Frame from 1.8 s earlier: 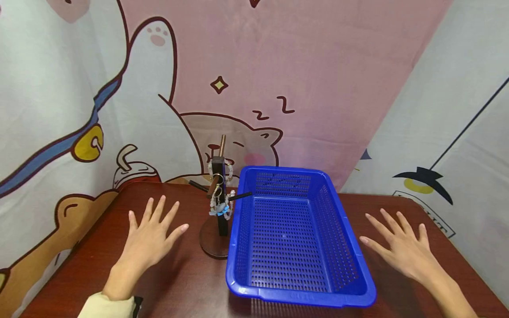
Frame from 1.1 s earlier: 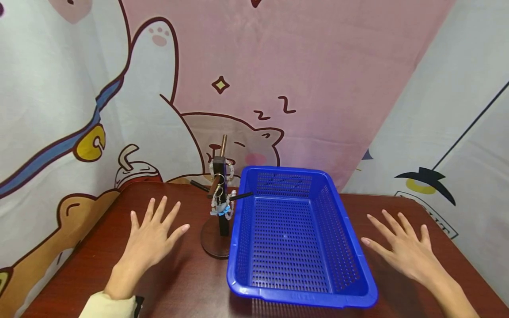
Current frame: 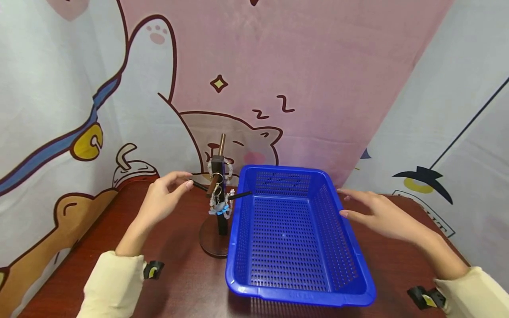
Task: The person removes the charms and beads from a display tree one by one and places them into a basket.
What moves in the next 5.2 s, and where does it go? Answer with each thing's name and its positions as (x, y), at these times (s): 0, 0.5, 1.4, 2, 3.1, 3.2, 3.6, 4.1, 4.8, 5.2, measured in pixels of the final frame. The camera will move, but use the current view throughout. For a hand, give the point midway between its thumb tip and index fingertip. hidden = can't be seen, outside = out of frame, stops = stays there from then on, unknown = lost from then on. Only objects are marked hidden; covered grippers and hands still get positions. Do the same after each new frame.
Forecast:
keyring with blue charm: (220, 199) (220, 199) (220, 199) (220, 199) (220, 199) (219, 199) (219, 200) (219, 206) (215, 214) (215, 216)
right hand: (346, 202) (304, 198) (257, 198) (235, 187) (229, 181) (229, 181) (227, 183) (227, 191) (225, 201) (226, 205)

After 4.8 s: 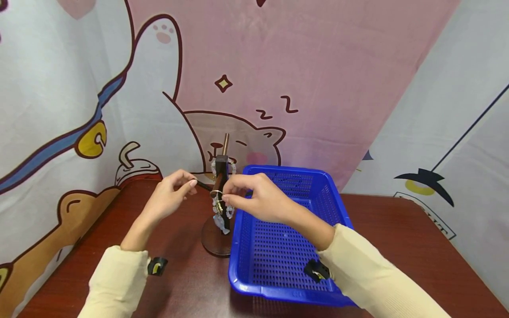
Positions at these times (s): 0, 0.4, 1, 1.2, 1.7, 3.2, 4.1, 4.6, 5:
keyring with blue charm: (220, 213) (219, 215) (244, 210) (258, 209) (271, 210) (265, 229) stops
right hand: (229, 200) (231, 204) (257, 199) (269, 198) (282, 201) (272, 214) (259, 215) (247, 217) (238, 215)

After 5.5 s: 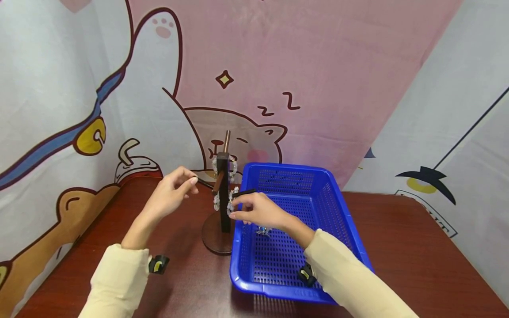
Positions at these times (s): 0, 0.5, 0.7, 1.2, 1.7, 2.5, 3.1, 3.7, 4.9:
pale bead bracelet with white charm: (231, 202) (231, 202) (232, 200) (233, 200) (235, 199) (245, 197) (255, 194) (269, 197) (275, 211)
right hand: (235, 214) (233, 213) (234, 214) (235, 212) (239, 208) (250, 205) (264, 201) (276, 203) (284, 212)

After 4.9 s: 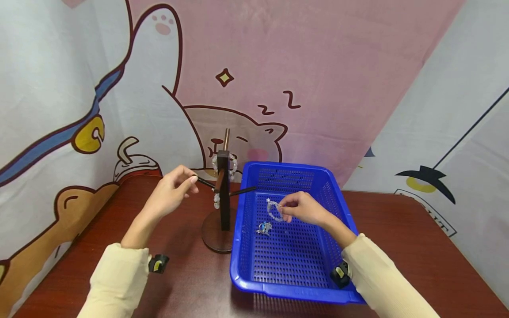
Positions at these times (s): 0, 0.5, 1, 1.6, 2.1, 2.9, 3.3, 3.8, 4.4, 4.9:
pale bead bracelet with white charm: (275, 210) (288, 230) stops
left hand: (201, 179) (201, 179) (202, 179) (201, 178) (201, 174) (223, 196) (224, 197) (221, 195) (206, 188) (195, 178)
right hand: (284, 211) (281, 209) (264, 193) (257, 192) stops

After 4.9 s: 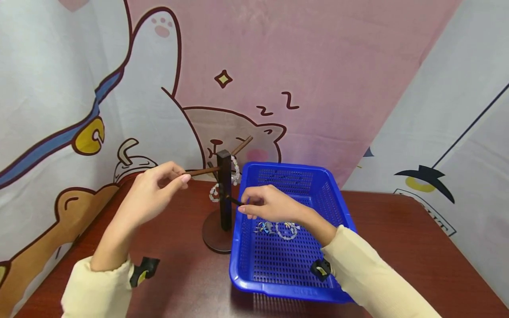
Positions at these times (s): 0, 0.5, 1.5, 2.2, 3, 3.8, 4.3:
left hand: (195, 179) (191, 168) (193, 156) stops
right hand: (247, 212) (241, 215) (229, 218) (237, 201) (236, 185) (238, 178) (243, 175)

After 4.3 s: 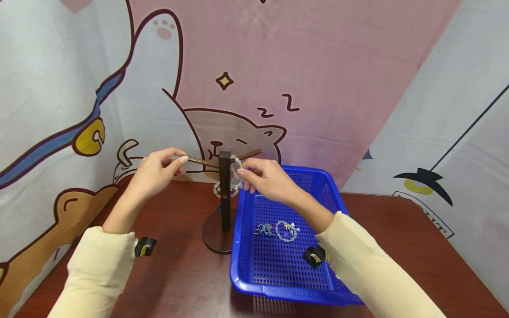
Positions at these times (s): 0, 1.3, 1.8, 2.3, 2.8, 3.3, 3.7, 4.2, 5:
pale bead bracelet with pink charm: (237, 170) (267, 163) (278, 175) (277, 198) (276, 208) (268, 225) stops
right hand: (244, 176) (277, 163) (288, 175) (287, 198) (285, 210) (284, 214) (282, 209) (276, 187) (262, 155)

